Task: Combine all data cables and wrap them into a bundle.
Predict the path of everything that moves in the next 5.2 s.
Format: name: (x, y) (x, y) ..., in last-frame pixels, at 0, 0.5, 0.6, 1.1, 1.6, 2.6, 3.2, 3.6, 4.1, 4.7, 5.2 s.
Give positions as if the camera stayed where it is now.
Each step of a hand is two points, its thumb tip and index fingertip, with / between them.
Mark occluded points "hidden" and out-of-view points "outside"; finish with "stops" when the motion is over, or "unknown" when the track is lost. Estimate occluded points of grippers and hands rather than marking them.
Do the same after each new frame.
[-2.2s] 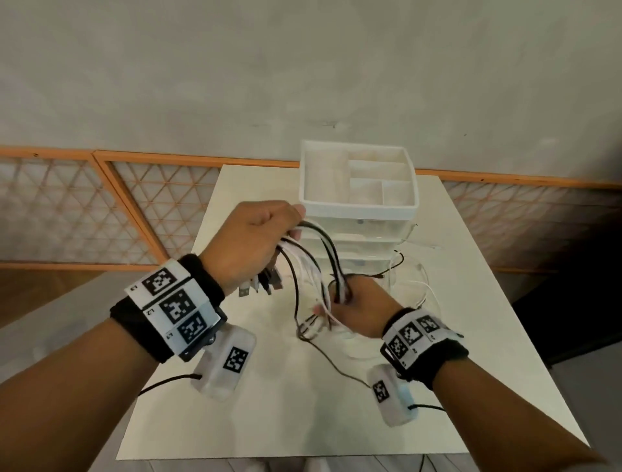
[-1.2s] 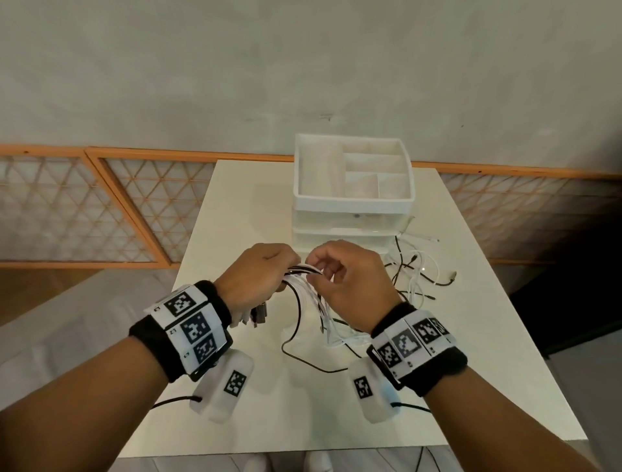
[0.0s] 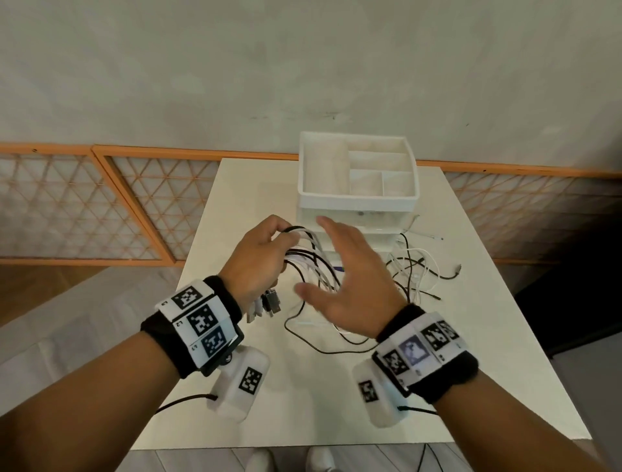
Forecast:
bundle of black and white data cables: (311, 261) (319, 262) (319, 261) (322, 249) (318, 283) (345, 233) (338, 208) (316, 204) (299, 187) (324, 202) (312, 200)
left hand: (294, 232)/(296, 242) (305, 239)/(298, 265) (303, 239)/(302, 263) (264, 200)/(269, 218) (315, 247)/(319, 266) (330, 219)/(335, 222) (321, 168)/(297, 210) (277, 181)/(259, 214) (268, 145)/(266, 186) (333, 200)/(314, 222) (295, 154)/(277, 187)
right hand: (301, 283)/(312, 227) (324, 266)/(319, 256) (323, 269)/(319, 257) (397, 310)/(396, 280) (292, 296)/(297, 241) (347, 223)/(365, 246) (369, 290)/(383, 291) (405, 238)/(406, 250) (426, 258)/(425, 262) (343, 223)/(339, 209) (364, 306)/(356, 314)

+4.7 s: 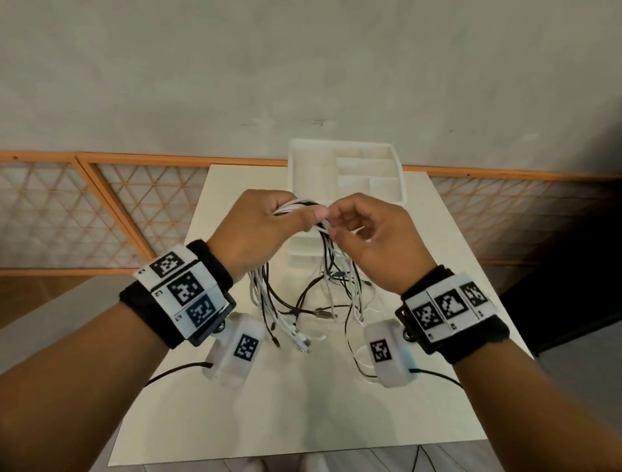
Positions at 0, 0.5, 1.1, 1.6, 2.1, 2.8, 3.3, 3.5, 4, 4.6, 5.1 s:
bundle of black and white data cables: (313, 209) (302, 206) (320, 207) (300, 192) (295, 173) (326, 214) (325, 193) (322, 176) (329, 214) (300, 194) (309, 192)
left hand: (321, 207)/(304, 229) (284, 163)/(267, 194) (310, 174)/(291, 208) (274, 142)/(261, 179) (268, 131)/(255, 173) (325, 194)/(318, 218) (287, 139)/(287, 171) (279, 118)/(282, 150) (318, 184)/(314, 209) (277, 143)/(249, 184) (286, 148)/(283, 177)
right hand: (332, 229)/(328, 215) (355, 310)/(347, 319) (357, 249)/(355, 227) (363, 299)/(364, 300) (427, 263)/(413, 256) (327, 225)/(323, 202) (375, 289)/(388, 289) (427, 272)/(423, 276) (371, 245)/(370, 224) (373, 302)/(371, 314) (384, 309)/(400, 280)

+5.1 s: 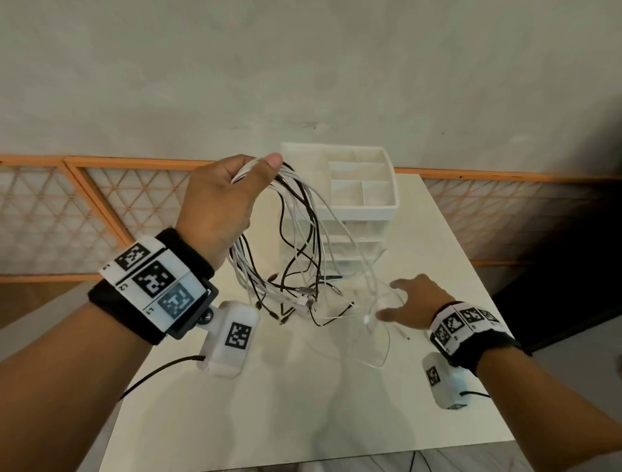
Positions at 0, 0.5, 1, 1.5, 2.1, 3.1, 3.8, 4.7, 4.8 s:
bundle of black and white data cables: (299, 200) (333, 222) (356, 221) (345, 254) (335, 243) (359, 222) (372, 210) (346, 337) (339, 355)
left hand: (275, 154)/(273, 184) (322, 195)/(315, 216) (316, 201)/(292, 238) (295, 233)/(280, 265) (298, 206)/(298, 237) (318, 226)/(302, 270) (309, 215)/(295, 246) (310, 345)/(303, 355) (300, 359)/(299, 372)
right hand: (378, 314)/(394, 284) (340, 244)/(351, 254) (415, 237)/(417, 240) (434, 264)/(426, 263) (388, 303)/(411, 271) (421, 208)/(422, 218) (439, 183)/(435, 184) (338, 341)/(343, 347) (333, 361)/(337, 356)

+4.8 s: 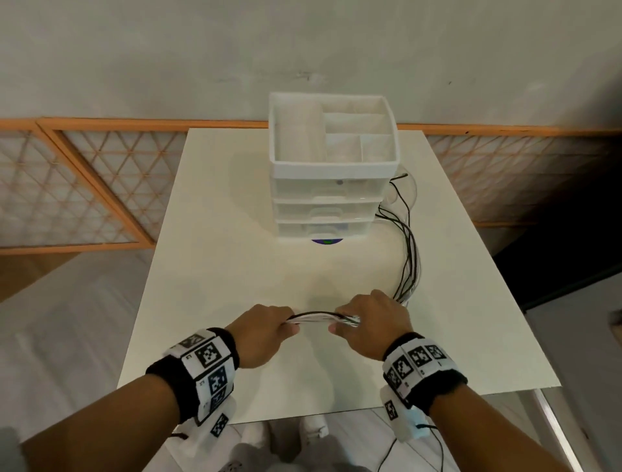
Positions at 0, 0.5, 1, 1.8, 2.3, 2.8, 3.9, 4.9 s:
bundle of black and white data cables: (335, 317) (310, 308) (296, 304) (310, 304) (299, 290) (325, 281) (279, 246) (286, 245)
left hand: (295, 323)/(295, 335) (278, 276)/(290, 303) (266, 263)/(290, 290) (286, 253)/(295, 284) (277, 251)/(259, 254) (320, 252)/(308, 285) (302, 228)/(306, 247) (314, 239)/(307, 267)
right hand: (329, 323)/(334, 318) (305, 318)/(293, 299) (289, 317)/(285, 297) (292, 293)/(282, 282) (297, 295)/(310, 309) (294, 284)/(298, 283) (296, 283)/(283, 254) (296, 258)/(291, 214)

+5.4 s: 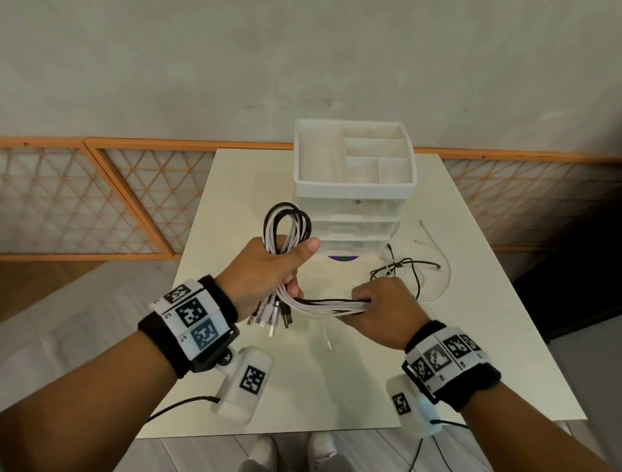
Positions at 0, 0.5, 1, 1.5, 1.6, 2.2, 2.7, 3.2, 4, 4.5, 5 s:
bundle of black and white data cables: (288, 255) (326, 280) (306, 243) (290, 241) (292, 241) (287, 233) (292, 234) (299, 208) (332, 255) (298, 241) (296, 239)
left hand: (322, 243)/(294, 269) (334, 305)/(312, 314) (337, 233)/(315, 264) (315, 229)/(317, 245) (318, 234)/(319, 250) (313, 227)/(315, 233) (319, 224)/(315, 235) (330, 197)/(330, 216) (348, 279)/(332, 282) (315, 238)/(315, 246) (324, 219)/(324, 243)
right hand: (338, 313)/(365, 324) (363, 278)/(377, 287) (357, 254)/(346, 255) (319, 286)/(304, 261) (320, 283)/(306, 260) (314, 289)/(329, 265) (350, 287)/(358, 299) (302, 309)/(306, 240) (356, 259)/(366, 259) (356, 238)/(350, 223) (315, 259)/(306, 235)

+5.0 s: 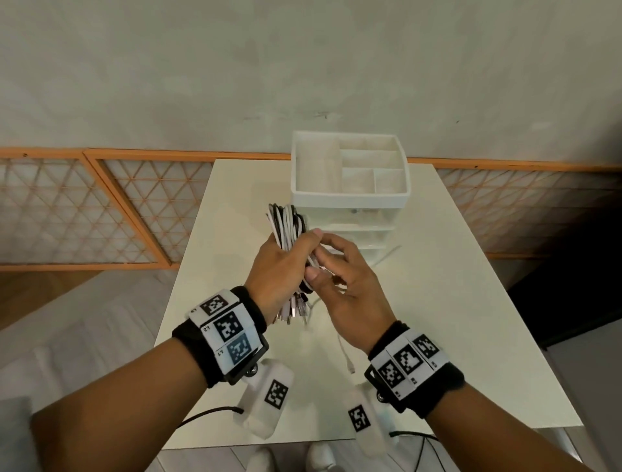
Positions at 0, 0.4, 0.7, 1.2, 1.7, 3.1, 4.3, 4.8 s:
bundle of black and white data cables: (294, 248) (288, 243) (289, 244) (313, 265) (324, 261) (300, 242) (311, 242) (311, 249)
left hand: (321, 229)/(321, 252) (319, 216)/(315, 253) (318, 231)/(309, 252) (340, 281)/(330, 291) (335, 286)/(337, 272) (327, 229)/(324, 248) (336, 227)/(339, 233) (337, 237)/(336, 253)
right hand: (311, 268)/(303, 244) (314, 275)/(309, 239) (300, 290)/(298, 247) (339, 311)/(328, 304) (328, 271)/(333, 246) (323, 254)/(319, 272) (341, 228)/(339, 229) (328, 268)/(335, 245)

